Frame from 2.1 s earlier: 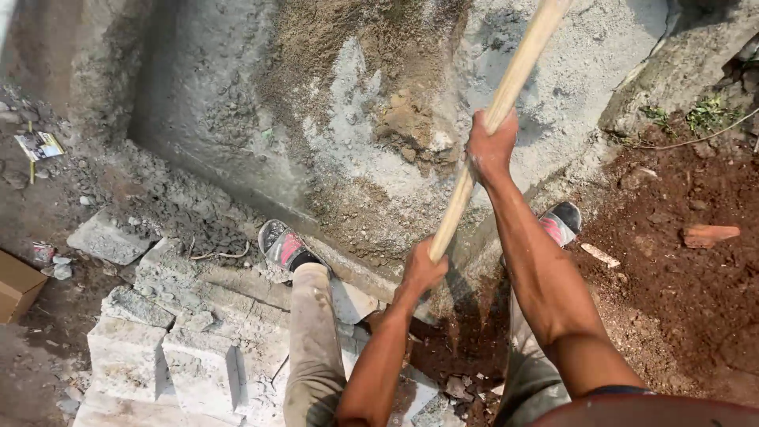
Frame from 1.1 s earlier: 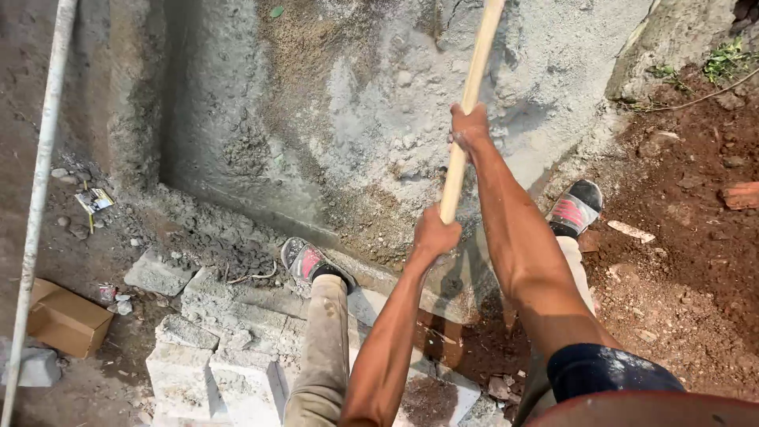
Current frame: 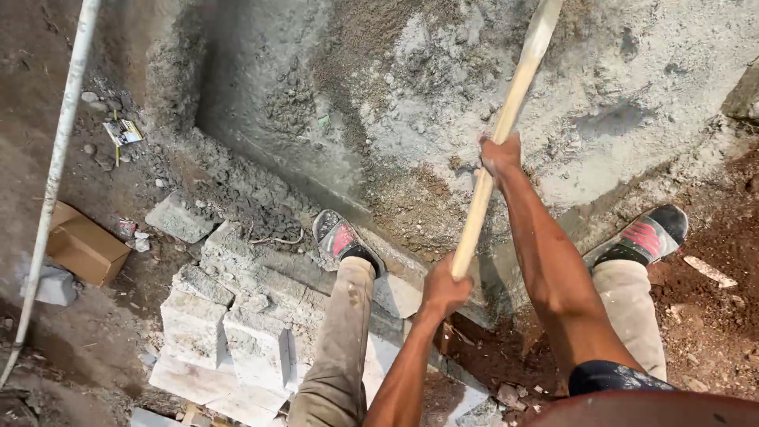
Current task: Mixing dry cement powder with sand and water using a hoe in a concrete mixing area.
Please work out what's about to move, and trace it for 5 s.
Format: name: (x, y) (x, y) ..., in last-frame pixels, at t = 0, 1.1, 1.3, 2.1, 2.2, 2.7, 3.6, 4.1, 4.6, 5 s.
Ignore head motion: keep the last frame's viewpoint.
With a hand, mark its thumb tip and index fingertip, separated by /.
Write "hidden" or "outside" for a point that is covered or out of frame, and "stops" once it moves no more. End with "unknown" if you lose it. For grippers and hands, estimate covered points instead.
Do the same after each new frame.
wooden-handled hoe: (514, 104) (448, 200) (393, 90) (545, 125) (505, 184) (644, 197) (634, 168) (572, 240) (628, 193) (576, 213)
left hand: (470, 282)/(465, 264) (466, 380)/(459, 365) (434, 294)/(433, 291) (492, 348)/(491, 328) (477, 372)/(474, 350) (486, 366)/(486, 341) (498, 313)/(497, 294) (464, 391)/(466, 373) (598, 342)/(591, 332) (463, 388)/(468, 368)
right hand: (485, 133)/(496, 137) (425, 260)/(432, 253) (380, 151)/(389, 143) (503, 195)/(509, 196) (481, 220)/(483, 223) (572, 235)/(577, 240) (577, 186)/(574, 193) (522, 266)/(524, 271) (585, 209)/(593, 209) (509, 233)/(511, 235)

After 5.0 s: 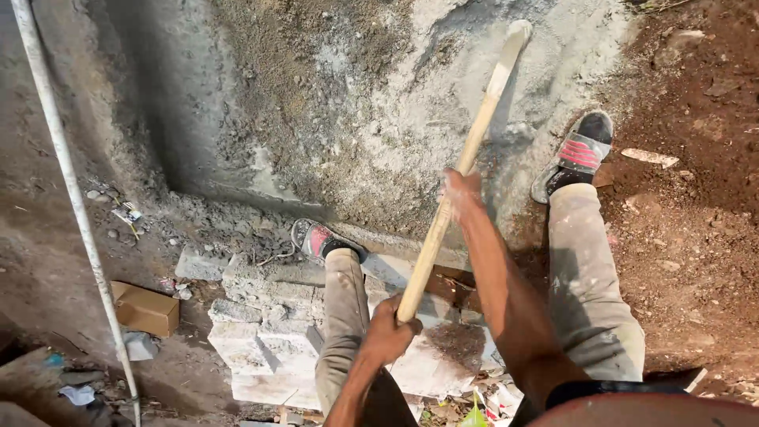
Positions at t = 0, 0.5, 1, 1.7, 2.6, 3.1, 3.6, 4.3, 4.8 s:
wooden-handled hoe: (476, 140) (565, 44) (513, 138) (427, 187) (476, 189) (402, 210) (371, 149) (319, 158) (320, 161)
left hand: (408, 322)/(413, 305) (481, 228)/(483, 215) (504, 287)/(505, 276) (341, 362)/(343, 347) (480, 324)/(477, 316) (337, 388)/(338, 373) (388, 346)/(381, 329) (342, 321)/(312, 306) (337, 329)/(317, 308)
right hand: (435, 177)/(442, 177) (517, 94)/(540, 87) (487, 188)/(518, 176) (382, 229)/(391, 231) (459, 233)/(465, 224) (376, 201)/(385, 203) (423, 120)/(417, 121) (424, 85)/(421, 87) (437, 81)/(438, 82)

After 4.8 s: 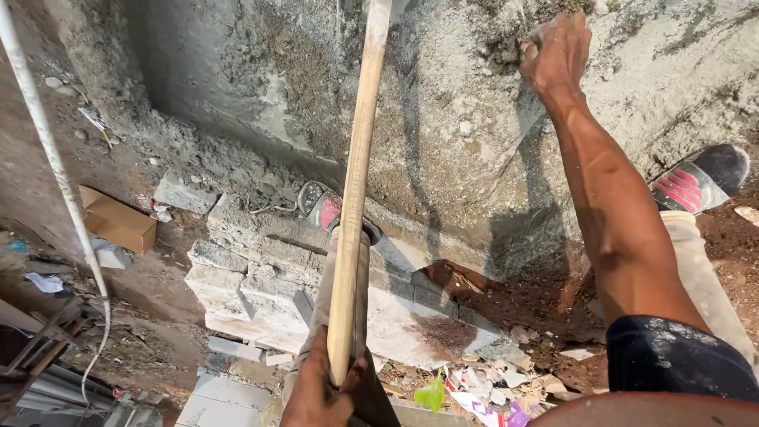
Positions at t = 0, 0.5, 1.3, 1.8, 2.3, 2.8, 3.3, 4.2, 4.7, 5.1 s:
wooden-handled hoe: (363, 130) (357, 145) outside (522, 25) outside (464, 131) outside outside (522, 158) outside
left hand: (347, 371)/(324, 328) (371, 357)/(351, 323) (525, 303)/(515, 285) (500, 249)/(489, 232) (509, 155)/(500, 139) (475, 358)/(471, 335) (577, 171)/(570, 159) (574, 233)/(577, 205) (422, 364)/(425, 346) (484, 270)/(489, 240)
right hand: (550, 46)/(551, 48) outside (574, 76)/(585, 96) (481, 91)/(491, 98) outside (445, 184)/(466, 175) outside (724, 31)/(757, 32) (471, 183)/(488, 187) (588, 53)/(617, 51)

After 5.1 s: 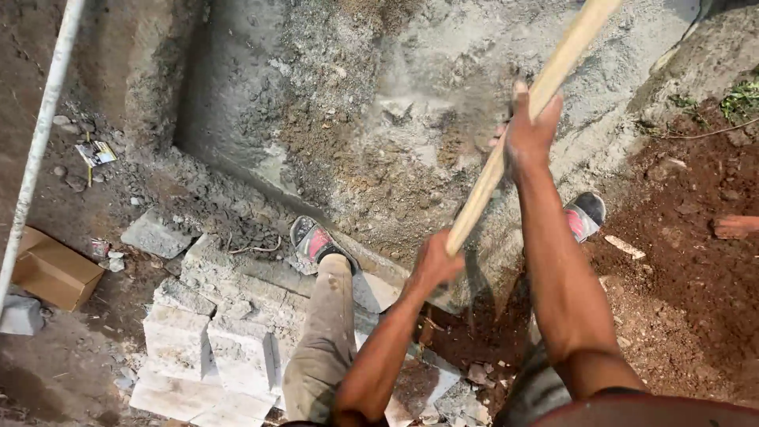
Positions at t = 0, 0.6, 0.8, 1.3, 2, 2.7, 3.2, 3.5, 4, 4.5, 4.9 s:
wooden-handled hoe: (549, 81) (442, 152) (432, 191) (399, 127) (486, 17) (552, 158) (490, 182) (426, 235) (651, 127) (565, 197) (503, 228)
left hand: (456, 254)/(457, 235) (402, 323)/(397, 301) (412, 347)/(402, 335) (432, 276)/(426, 262) (468, 170)/(462, 163) (484, 310)/(483, 286) (420, 293)/(413, 274) (307, 380)/(306, 363) (584, 248)/(580, 239) (548, 318)/(548, 312) (423, 387)/(420, 362)
right hand: (507, 98)/(520, 103) (404, 198)/(421, 196) (401, 210)/(405, 211) (394, 148)/(398, 144) (467, 24)/(479, 25) (515, 188)/(525, 183) (462, 186)/(467, 190) (409, 231)/(413, 241) (616, 146)/(634, 148) (536, 224)/(548, 230) (467, 242)/(462, 248)

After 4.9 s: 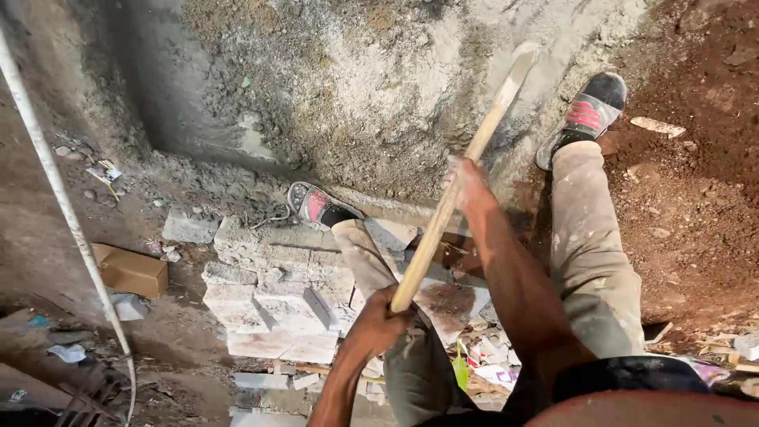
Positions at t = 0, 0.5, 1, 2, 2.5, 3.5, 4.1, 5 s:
wooden-handled hoe: (477, 145) (555, 44) (518, 124) (599, 13) (469, 99) outside (434, 150) (333, 75)
left hand: (407, 329)/(406, 304) (454, 238)/(455, 223) (516, 275)/(518, 266) (510, 208)/(509, 191) (455, 225)/(452, 215) (493, 120)/(488, 103) (402, 316)/(394, 300) (404, 220)/(394, 205)
right hand: (445, 168)/(444, 175) (500, 91)/(515, 88) (491, 194)/(518, 177) (546, 53)/(557, 51) (437, 150)/(464, 136) (484, 7)/outside (411, 167)/(420, 168) (359, 138)/(370, 147)

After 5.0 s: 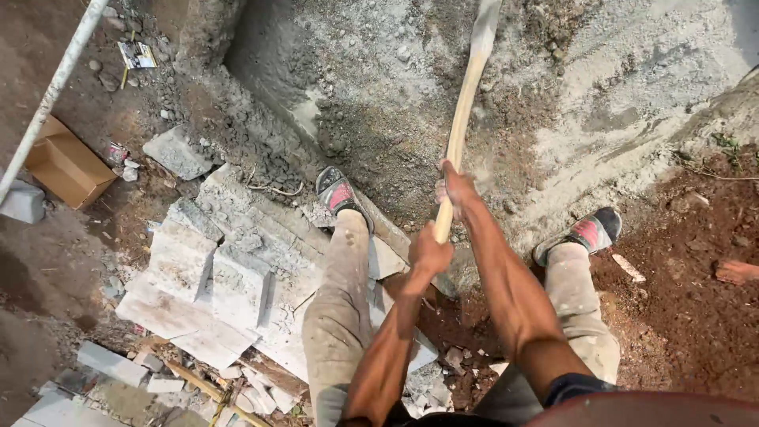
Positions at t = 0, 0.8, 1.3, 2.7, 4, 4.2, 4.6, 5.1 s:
wooden-handled hoe: (464, 107) (510, 4) (483, 168) (491, 80) outside (530, 8) (514, 121) outside
left hand: (452, 248)/(444, 233) (496, 139)/(487, 135) (463, 341)/(450, 326) (492, 199)/(484, 200) (604, 79)/(591, 86) (563, 143)/(555, 140) (563, 308)/(551, 292) (529, 75)/(521, 67)
right hand: (449, 164)/(449, 176) (487, 42)/(495, 50) (454, 187)/(461, 190) (472, 149)/(484, 153) outside (521, 53)/(531, 55) (509, 170)/(512, 170) (501, 10)/outside

